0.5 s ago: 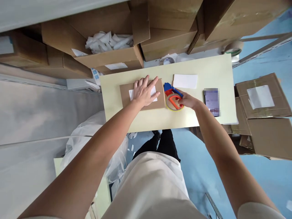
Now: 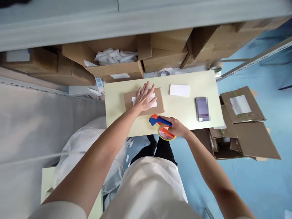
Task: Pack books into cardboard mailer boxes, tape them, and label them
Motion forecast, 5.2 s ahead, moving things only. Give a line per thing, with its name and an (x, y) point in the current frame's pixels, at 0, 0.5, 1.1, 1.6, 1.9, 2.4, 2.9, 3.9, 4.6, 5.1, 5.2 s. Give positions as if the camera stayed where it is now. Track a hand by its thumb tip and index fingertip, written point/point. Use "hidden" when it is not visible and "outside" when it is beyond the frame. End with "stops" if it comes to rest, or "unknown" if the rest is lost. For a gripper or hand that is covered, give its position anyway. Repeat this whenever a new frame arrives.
small cardboard mailer box: (144, 102) (145, 101) (147, 105) (149, 105) (151, 111) (150, 108) (147, 109) stops
orange and blue tape dispenser: (163, 127) outside outside stops
stack of white labels: (180, 91) (180, 91) (180, 91) (180, 91) (180, 91) (180, 91) (180, 91) (183, 88) (187, 83) stops
left hand: (155, 99)/(154, 85) (140, 110)/(137, 101) (137, 117)/(124, 108) (136, 121)/(132, 112) (132, 112)/(133, 116) (131, 109)/(126, 104) (159, 96)/(158, 89) (177, 89)/(177, 82) (180, 81)/(184, 83) (178, 81)/(178, 86) (179, 80)/(178, 85)
right hand: (166, 131)/(160, 116) (245, 10)/outside (205, 16)/outside (166, 117)/(165, 106) (170, 111)/(168, 107) (165, 106)/(167, 103) (178, 101)/(177, 97) (188, 87)/(182, 88) (182, 85)/(180, 85) (181, 87)/(179, 86) (179, 87)/(182, 82)

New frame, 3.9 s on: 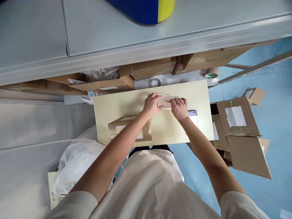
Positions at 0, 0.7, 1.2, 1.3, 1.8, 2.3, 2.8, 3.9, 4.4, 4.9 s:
white adhesive label: (165, 100) (162, 99) (161, 108) (164, 105) (156, 94) (156, 121) (133, 171) (135, 194) (134, 173) (135, 162)
left hand: (162, 106)/(162, 98) (161, 102)/(167, 102) (160, 101)/(162, 104) (161, 100)/(162, 104) (157, 89)/(157, 92) (147, 117)/(147, 115) (130, 188)/(135, 170) (133, 207)/(137, 198) (133, 179)/(140, 177) (135, 165)/(140, 166)
right hand: (174, 104)/(169, 103) (166, 103)/(165, 101) (166, 105)/(165, 103) (163, 105)/(166, 99) (172, 102)/(174, 98) (162, 126)/(162, 115) (136, 182)/(125, 177) (139, 200)/(137, 193) (139, 176)/(134, 174) (142, 164)/(134, 163)

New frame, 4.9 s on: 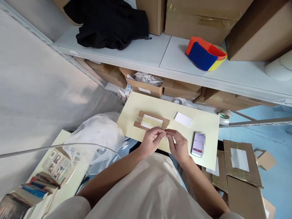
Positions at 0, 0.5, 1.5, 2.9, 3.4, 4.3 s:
white adhesive label: (165, 132) (158, 127) (176, 136) (150, 135) (152, 123) (151, 124)
label backing paper: hidden (154, 119) (140, 77) hidden hidden hidden
left hand: (165, 133)/(167, 137) (155, 127)/(155, 131) (143, 78)/(145, 76) (140, 130)/(140, 132) (143, 120)/(142, 114) (142, 120)/(143, 117)
right hand: (168, 136)/(163, 133) (161, 128)/(160, 128) (178, 143)/(178, 145) (161, 137)/(162, 139) (161, 124)/(165, 124) (162, 127)/(165, 123)

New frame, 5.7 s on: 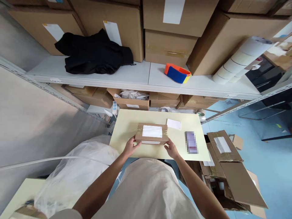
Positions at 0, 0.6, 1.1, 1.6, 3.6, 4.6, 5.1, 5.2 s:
small cardboard mailer box: (152, 133) (154, 139) (146, 136) (146, 135) (270, 184) hidden hidden hidden
left hand: (140, 143)/(138, 136) (142, 133)/(141, 139) (136, 134)/(134, 133) (136, 133)/(128, 129) (237, 163)/(238, 149) outside outside outside
right hand: (165, 146)/(164, 136) (169, 138)/(166, 140) (160, 140)/(158, 133) (159, 139)/(159, 133) unknown

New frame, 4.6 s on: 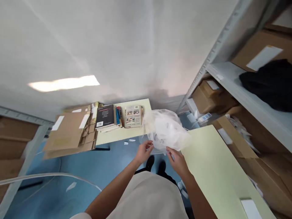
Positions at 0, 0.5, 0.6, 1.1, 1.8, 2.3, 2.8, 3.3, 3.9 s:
black crossword book: (105, 116) (105, 116) (105, 116) (101, 117) (102, 122) (151, 132) (215, 189) (240, 199) (251, 190)
left hand: (154, 147)/(153, 143) (125, 148)/(123, 146) (119, 145)/(117, 143) (102, 130)/(96, 124) (102, 135)/(106, 131) (136, 137)/(140, 136) (189, 173)/(189, 168) (210, 181)/(208, 181) (222, 172)/(219, 169)
right hand: (169, 154)/(165, 149) (141, 144)/(137, 142) (134, 142)/(130, 140) (111, 127)/(106, 121) (110, 133)/(107, 128) (158, 146)/(165, 141) (228, 200)/(225, 191) outside/(260, 212) outside/(280, 213)

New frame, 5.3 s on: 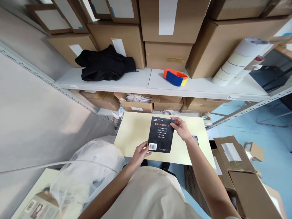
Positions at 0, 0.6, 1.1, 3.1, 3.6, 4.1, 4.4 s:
black crossword book: (161, 134) (156, 136) (152, 132) (132, 119) (129, 119) (128, 118) (127, 117)
left hand: (151, 146)/(152, 142) (143, 144)/(144, 139) (138, 135)/(145, 135) (125, 130)/(128, 127) (122, 128)/(125, 125) (125, 126)/(126, 123) (144, 118)/(144, 115)
right hand: (170, 123)/(170, 119) (173, 122)/(171, 115) (160, 120)/(163, 120) (140, 124)/(140, 125) (137, 124)/(138, 124) (141, 125)/(142, 125) (162, 116)/(163, 116)

